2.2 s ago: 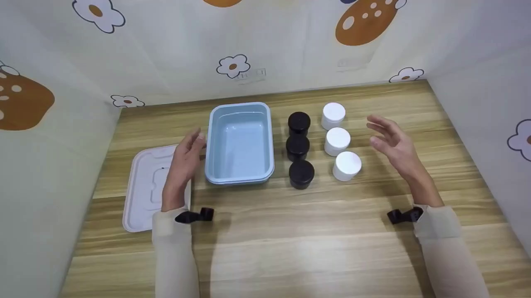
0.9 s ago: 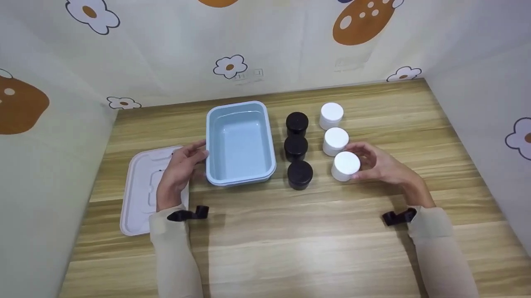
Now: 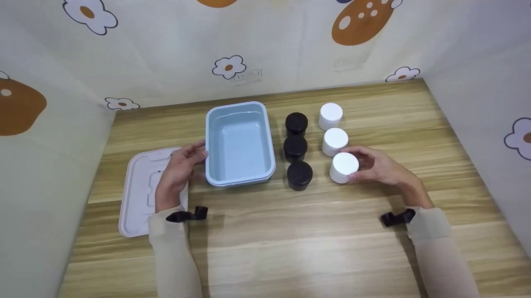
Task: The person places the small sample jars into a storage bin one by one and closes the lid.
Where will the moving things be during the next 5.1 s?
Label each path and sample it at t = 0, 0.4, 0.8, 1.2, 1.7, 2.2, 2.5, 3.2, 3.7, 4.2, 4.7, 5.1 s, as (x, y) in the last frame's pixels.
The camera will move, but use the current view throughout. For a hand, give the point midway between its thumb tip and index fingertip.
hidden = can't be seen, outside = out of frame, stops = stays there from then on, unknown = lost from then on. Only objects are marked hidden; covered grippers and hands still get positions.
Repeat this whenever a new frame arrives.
small white jar: (344, 167) (345, 164) (337, 156) (327, 144) (308, 131) (285, 122) (269, 118) (242, 113) (230, 115) (225, 119) stops
right hand: (342, 168) (343, 164) (334, 156) (325, 144) (307, 130) (283, 121) (266, 118) (237, 114) (225, 114) (220, 117) (220, 123) (220, 122)

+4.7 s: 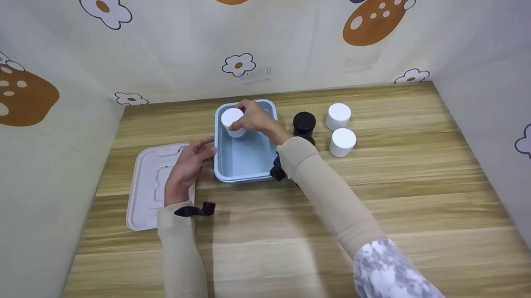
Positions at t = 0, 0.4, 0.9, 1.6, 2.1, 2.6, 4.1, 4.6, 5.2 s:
right hand: (229, 120) (229, 119) (231, 124) (236, 125) (238, 129) (236, 121) (307, 123) (341, 121) (346, 136)

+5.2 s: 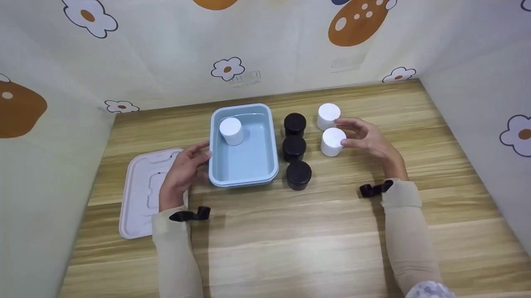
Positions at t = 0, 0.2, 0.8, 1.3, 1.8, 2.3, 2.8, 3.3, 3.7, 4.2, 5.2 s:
small white jar: (334, 142) (333, 141) (333, 141) (333, 140) (330, 135) (324, 124) (317, 120) (296, 122) (279, 121) (265, 117) (235, 135)
right hand: (336, 135) (333, 139) (329, 143) (330, 141) (327, 136) (321, 124) (314, 122) (293, 121) (277, 122) (261, 118) (233, 137)

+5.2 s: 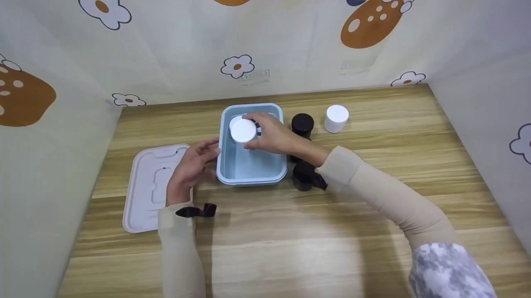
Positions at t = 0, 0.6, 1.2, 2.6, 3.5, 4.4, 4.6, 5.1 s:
small white jar: (244, 132) (239, 137) (239, 143) (238, 148) stops
right hand: (241, 135) (236, 139) (238, 145) (241, 145) (243, 143) (270, 134) (276, 132) (292, 127)

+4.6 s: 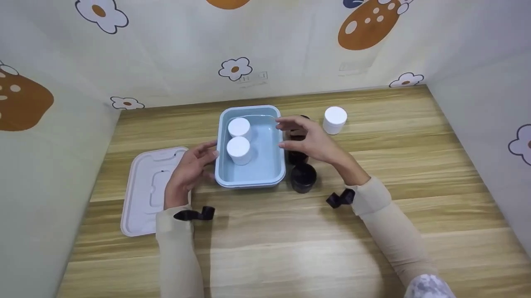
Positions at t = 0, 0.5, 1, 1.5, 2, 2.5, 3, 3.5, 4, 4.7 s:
small white jar: (334, 120) (334, 120) (334, 120) (334, 120) (334, 120) (334, 120) (334, 120) (334, 114) (326, 109) (305, 116)
right hand: (274, 135) (289, 129) (311, 115) (336, 106) (336, 112) (332, 119) (331, 119) (332, 115) (323, 111) (302, 119)

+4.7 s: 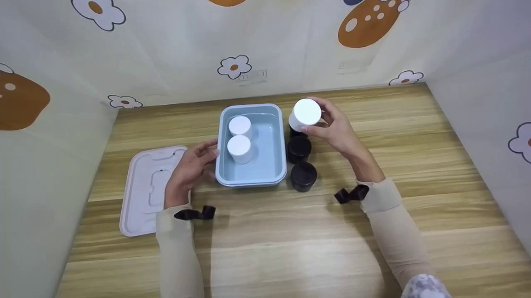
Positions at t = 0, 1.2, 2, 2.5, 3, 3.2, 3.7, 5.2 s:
small white jar: (305, 114) (262, 145) (243, 160) (241, 166) stops
right hand: (302, 117) (258, 149) (240, 165) (237, 170) (236, 170) (238, 169) (246, 161) (303, 113)

